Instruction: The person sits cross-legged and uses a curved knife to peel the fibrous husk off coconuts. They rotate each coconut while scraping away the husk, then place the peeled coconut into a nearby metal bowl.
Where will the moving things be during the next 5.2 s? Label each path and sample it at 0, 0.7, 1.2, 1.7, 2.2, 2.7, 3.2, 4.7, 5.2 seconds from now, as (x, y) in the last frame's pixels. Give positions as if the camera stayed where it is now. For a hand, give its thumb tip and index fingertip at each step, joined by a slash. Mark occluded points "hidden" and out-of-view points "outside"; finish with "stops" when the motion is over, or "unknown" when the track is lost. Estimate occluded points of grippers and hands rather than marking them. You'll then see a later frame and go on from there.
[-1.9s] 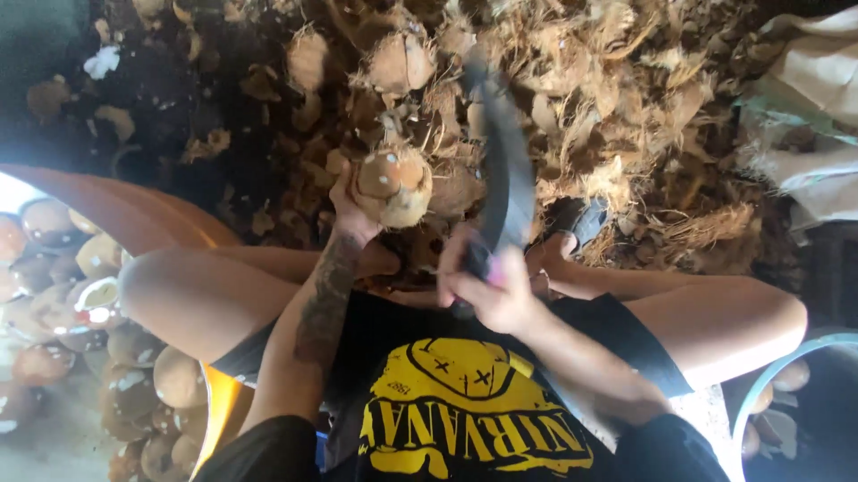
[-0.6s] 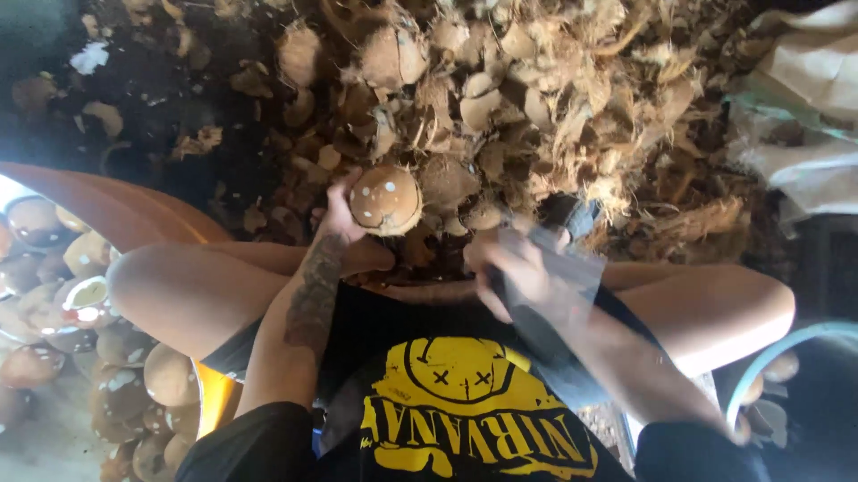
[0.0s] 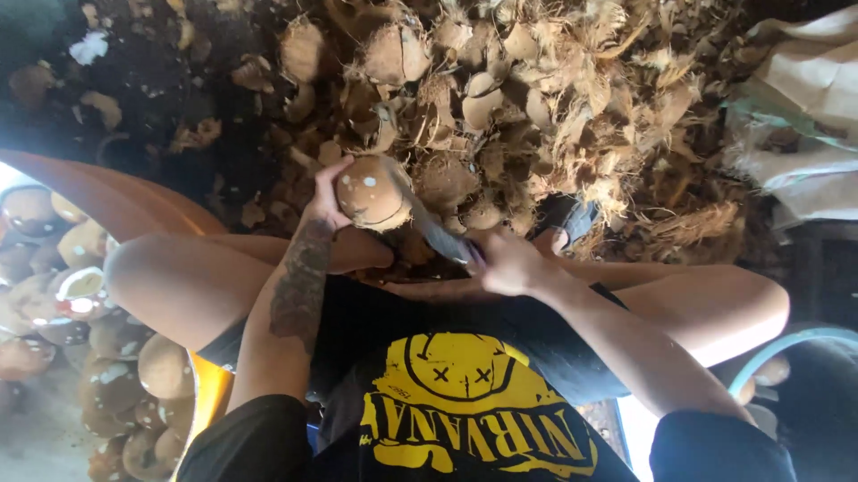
brown coconut with white spots: (374, 193) (390, 183) (382, 168) (385, 181) (388, 178) (380, 161) (374, 160) (376, 173) (382, 178)
curved knife: (437, 233) (471, 234) (436, 214) (454, 236) (655, 226) (420, 210) (430, 210) (533, 341) (588, 274)
left hand: (359, 157)/(371, 166) (353, 160)/(376, 147) (369, 160)/(367, 142) (358, 155)/(371, 155) (371, 160)/(369, 152) (333, 143)/(366, 134) (350, 148)/(360, 142) (348, 134)/(382, 150) (358, 145)/(378, 146)
right hand: (476, 263)/(480, 266) (460, 260)/(473, 285) (446, 262)/(457, 251) (458, 265)/(456, 264) (465, 265)/(469, 281) (449, 270)/(454, 269) (427, 261)/(439, 265) (473, 273)/(473, 270) (461, 273)/(465, 277)

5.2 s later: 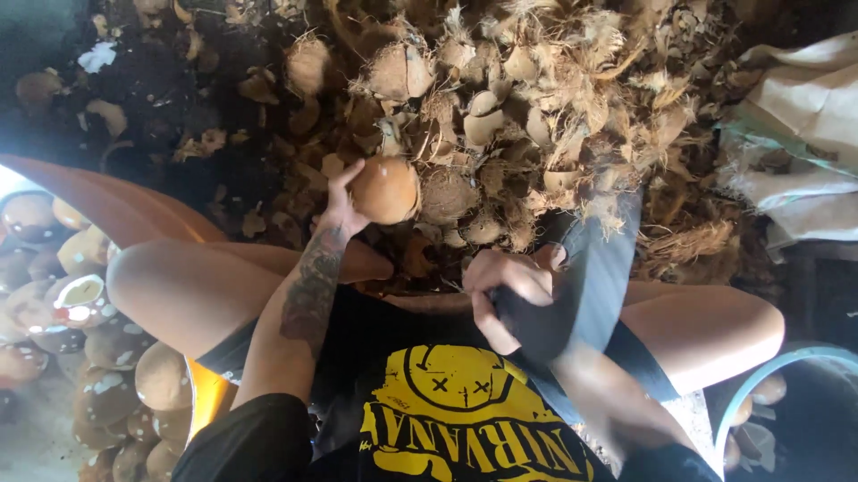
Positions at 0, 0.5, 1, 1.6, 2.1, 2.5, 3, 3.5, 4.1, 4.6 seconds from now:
brown coconut with white spots: (385, 190) (384, 184) (388, 180) (398, 192) (398, 191) (399, 188) (400, 189) (393, 188) (313, 151) (13, 339)
curved knife: (590, 288) (483, 222) (470, 224) (455, 235) (459, 221) (444, 276) (427, 236) (480, 123) hidden hidden
left hand: (362, 157)/(381, 158) (352, 162)/(368, 156) (342, 155)/(373, 145) (382, 159)/(398, 164) (387, 151)/(388, 163) (371, 158)/(393, 161) (380, 156)/(394, 164) (369, 154)/(383, 162) (265, 125)/(299, 117) outside
right hand: (465, 285)/(468, 290) (471, 274)/(480, 284) (465, 280)/(466, 280) (462, 279)/(465, 278) (463, 272)/(466, 271) (458, 283)/(464, 270) (462, 272)/(463, 259) (479, 165)/(498, 144) (403, 125)/(390, 110) unknown

